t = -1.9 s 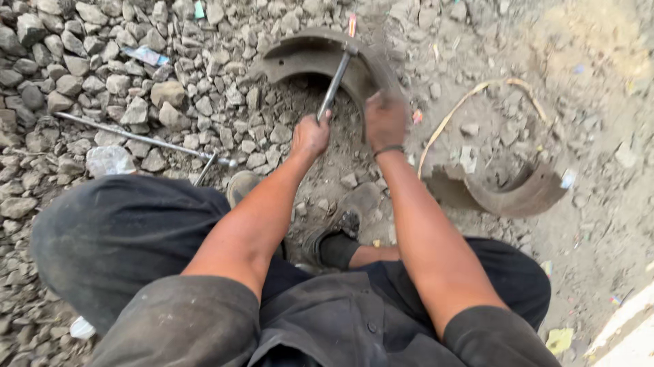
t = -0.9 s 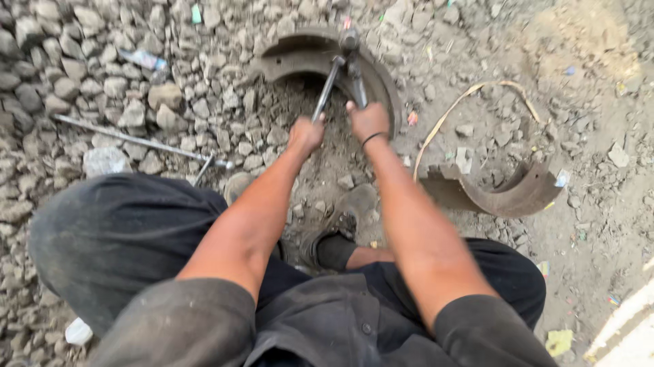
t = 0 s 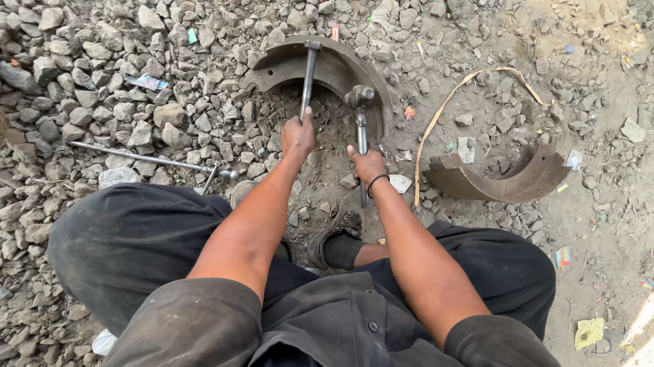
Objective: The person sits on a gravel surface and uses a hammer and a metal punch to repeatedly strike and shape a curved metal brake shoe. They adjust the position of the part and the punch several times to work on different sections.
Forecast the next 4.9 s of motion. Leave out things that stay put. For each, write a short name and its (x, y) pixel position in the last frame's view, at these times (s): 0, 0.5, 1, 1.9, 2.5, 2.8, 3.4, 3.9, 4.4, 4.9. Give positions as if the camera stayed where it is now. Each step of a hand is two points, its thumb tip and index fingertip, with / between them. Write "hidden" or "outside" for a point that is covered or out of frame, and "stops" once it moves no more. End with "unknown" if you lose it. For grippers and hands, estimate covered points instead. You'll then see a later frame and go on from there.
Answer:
ball-peen hammer with steel handle: (361, 122) (348, 121) (542, 105) (533, 115) (360, 113) (362, 116) (354, 120) (351, 111) (450, 90) (340, 82)
long steel bolt-like tool with head: (308, 84) (312, 85) (317, 87) (316, 87) (317, 95) (298, 91) (302, 88) stops
right hand: (344, 142)/(354, 158) (340, 145)/(349, 158) (422, 26)/(404, 31) (417, 35)/(406, 55) (349, 140)/(359, 154) (347, 138)/(355, 150) (341, 146)/(351, 155) (343, 140)/(351, 153) (363, 21)/(348, 51) (330, 118)/(348, 130)

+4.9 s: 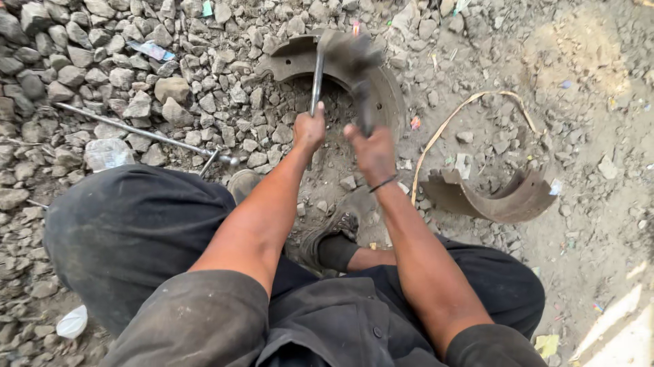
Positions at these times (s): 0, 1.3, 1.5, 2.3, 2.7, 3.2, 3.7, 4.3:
ball-peen hammer with steel handle: (361, 84) (344, 174) (345, 178) (349, 178) (344, 177) (348, 178) (343, 175) (332, 158)
curved grey-brown brake shoe: (339, 63) (339, 63) (339, 63) (347, 56) (351, 40) (389, 70) (384, 91) (381, 91)
long steel bolt-like tool with head: (318, 82) (306, 161) (308, 158) (312, 147) (313, 146) (315, 144) (316, 143) (313, 156)
left hand: (322, 101)/(318, 122) (303, 177)/(296, 175) (314, 170)/(307, 167) (371, 122)/(356, 124) (368, 92)/(360, 91) (378, 97)/(365, 98) (320, 152)/(308, 148) (387, 165)/(394, 132)
right hand: (345, 119)/(360, 132) (373, 188)/(373, 187) (381, 191)/(380, 189) (366, 187)/(373, 183) (369, 185)/(376, 183) (366, 186)/(374, 183) (361, 190)/(367, 185) (363, 197)/(368, 193)

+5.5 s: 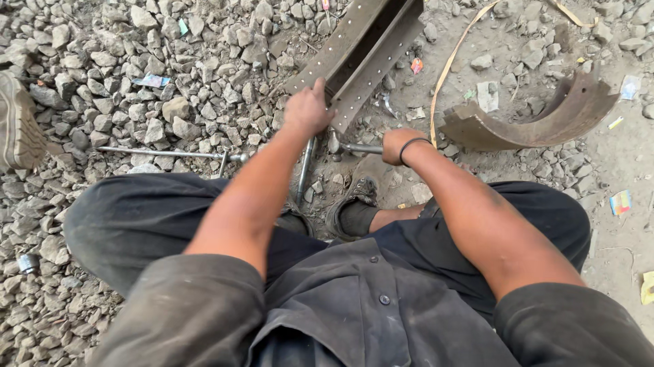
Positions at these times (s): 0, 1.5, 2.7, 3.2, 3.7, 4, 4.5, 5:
ball-peen hammer with steel handle: (356, 148) (404, 109) (398, 105) (402, 111) (405, 111) (410, 116) (408, 119) (412, 59)
curved grey-brown brake shoe: (366, 53) (344, 82) (344, 74) (346, 83) stops
long steel bolt-like tool with head: (306, 168) (314, 149) (214, 109) stops
short metal punch: (223, 164) (223, 164) (223, 164) (223, 164) (223, 164) (238, 145) (266, 108) (299, 66)
left hand: (335, 114)/(319, 86) (312, 155)/(307, 156) (353, 105)/(325, 105) (337, 136)/(332, 138) (331, 112)/(318, 119) (226, 144)/(213, 154) (218, 155)/(212, 159) (306, 66)/(304, 62)
right hand: (391, 156)/(393, 152) (422, 111)/(439, 110) (406, 113)/(428, 113) (410, 120)/(431, 121) (426, 122)/(434, 118) (437, 136)/(442, 133) (428, 137)/(434, 132) (401, 86)/(408, 91)

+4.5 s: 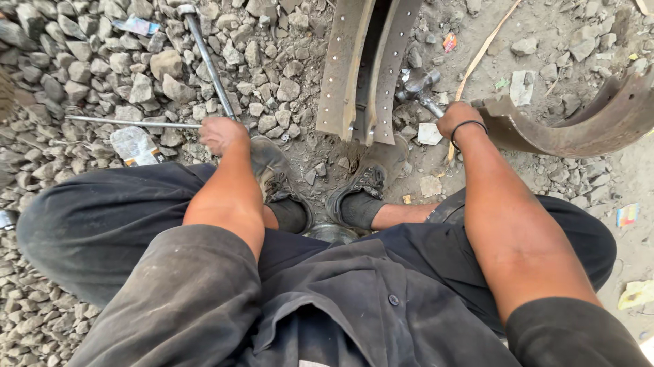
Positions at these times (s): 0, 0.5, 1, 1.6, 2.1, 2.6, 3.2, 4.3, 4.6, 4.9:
ball-peen hammer with steel handle: (427, 99) (449, 35) (403, 33) (387, 44) (384, 48) (429, 29) (381, 37) (373, 52) stops
short metal punch: (271, 79) (316, 30) (332, 29) (330, 30) (336, 30) (344, 29) (334, 29) (323, 38) stops
left hand: (214, 118)/(207, 122) (321, 26)/(320, 20) (336, 29)/(335, 22) (334, 26)/(338, 28) (341, 32)/(340, 29) (347, 35)/(345, 32) (345, 35)/(336, 32) (333, 41)/(329, 46) (333, 42)/(334, 49) (335, 42)/(334, 47)
right hand: (446, 123)/(452, 118) (431, 67)/(438, 73) (388, 72)/(400, 81) (382, 82)/(394, 95) (378, 84)/(390, 98) (405, 69)/(393, 69) (389, 60)/(393, 90) (380, 71)/(389, 102) stops

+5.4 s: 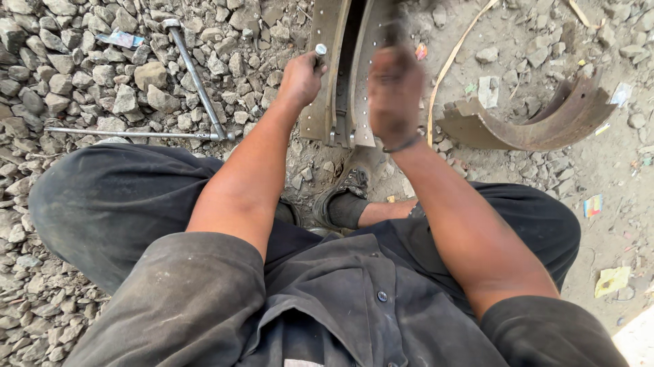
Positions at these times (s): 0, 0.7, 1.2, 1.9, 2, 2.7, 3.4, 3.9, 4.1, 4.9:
ball-peen hammer with steel handle: (392, 31) (360, 58) (355, 63) (351, 66) (351, 67) (340, 62) (359, 46) (367, 63) (369, 66) (360, 68)
short metal punch: (319, 54) (313, 45) (311, 52) (307, 49) (307, 49) (314, 67) (314, 64) (312, 55) (316, 46) (312, 56)
left hand: (323, 65)/(319, 64) (321, 55)/(314, 51) (319, 67)/(314, 65) (316, 65)/(312, 62) (318, 66)/(313, 64) (319, 75)/(316, 74) (321, 76)/(315, 76) (319, 65)/(314, 63) (322, 65)/(315, 64) (321, 71)/(313, 70)
right hand: (382, 61)/(371, 72) (364, 73)/(366, 101) (360, 79)/(363, 108) (357, 80)/(361, 109) (357, 81)/(361, 110) (353, 72)/(361, 93) (351, 67)/(356, 78) (370, 78)/(369, 104) (371, 75)/(369, 104) (363, 81)/(361, 108)

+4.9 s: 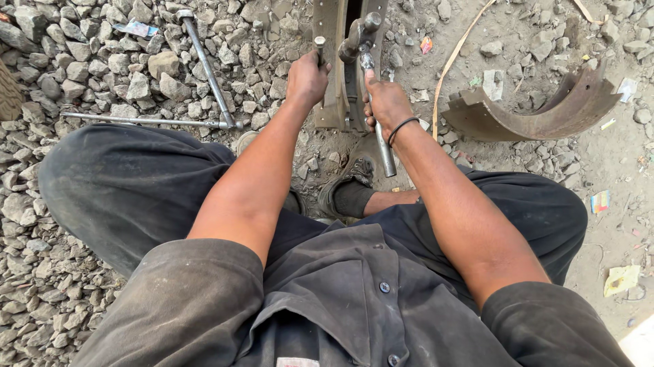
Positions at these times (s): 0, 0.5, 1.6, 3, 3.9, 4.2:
ball-peen hammer with steel handle: (367, 59) (365, 61) (351, 29) (456, 39) (421, 42) (418, 45)
curved grey-brown brake shoe: (347, 65) (347, 65) (347, 65) (341, 58) (348, 51) (351, 51)
short metal punch: (320, 49) (319, 49) (329, 65) (357, 132) (307, 113) (308, 56)
left hand: (328, 64)/(320, 63) (327, 65)/(320, 66) (335, 82)/(331, 78) (382, 143)/(378, 121) (318, 115)/(334, 93) (310, 68)/(314, 57)
right hand: (369, 72)/(367, 99) (367, 75)/(366, 99) (362, 59)/(362, 76) (463, 36)/(440, 62) (424, 44)/(410, 71) (419, 46)/(406, 73)

